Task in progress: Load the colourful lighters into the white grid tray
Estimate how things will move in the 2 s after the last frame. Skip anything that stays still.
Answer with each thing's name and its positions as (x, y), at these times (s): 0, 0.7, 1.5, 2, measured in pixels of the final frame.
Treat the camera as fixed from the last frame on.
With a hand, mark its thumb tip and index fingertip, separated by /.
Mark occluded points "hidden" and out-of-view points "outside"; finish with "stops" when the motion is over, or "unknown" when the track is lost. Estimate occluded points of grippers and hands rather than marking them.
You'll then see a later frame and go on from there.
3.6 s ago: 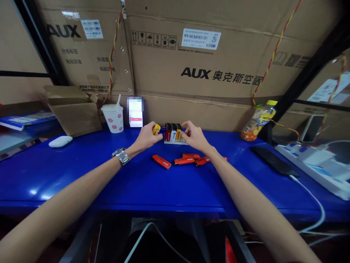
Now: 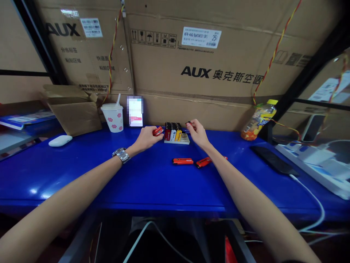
red lighter: (158, 131) (162, 135) (193, 123) (186, 131)
left hand: (163, 135)/(156, 137) (164, 138)/(159, 139) (178, 153)/(176, 151) (178, 159)/(174, 157)

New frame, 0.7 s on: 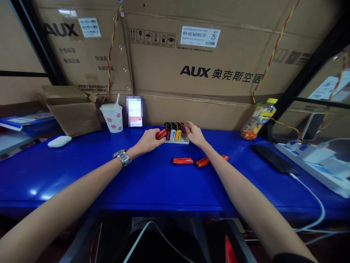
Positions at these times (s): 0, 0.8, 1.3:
red lighter: (161, 134) (193, 123) (186, 130)
left hand: (164, 138)/(159, 139) (178, 153)/(175, 151) (178, 159)/(174, 157)
right hand: (185, 126)/(183, 123) (195, 121)/(198, 126) (185, 129)/(183, 130)

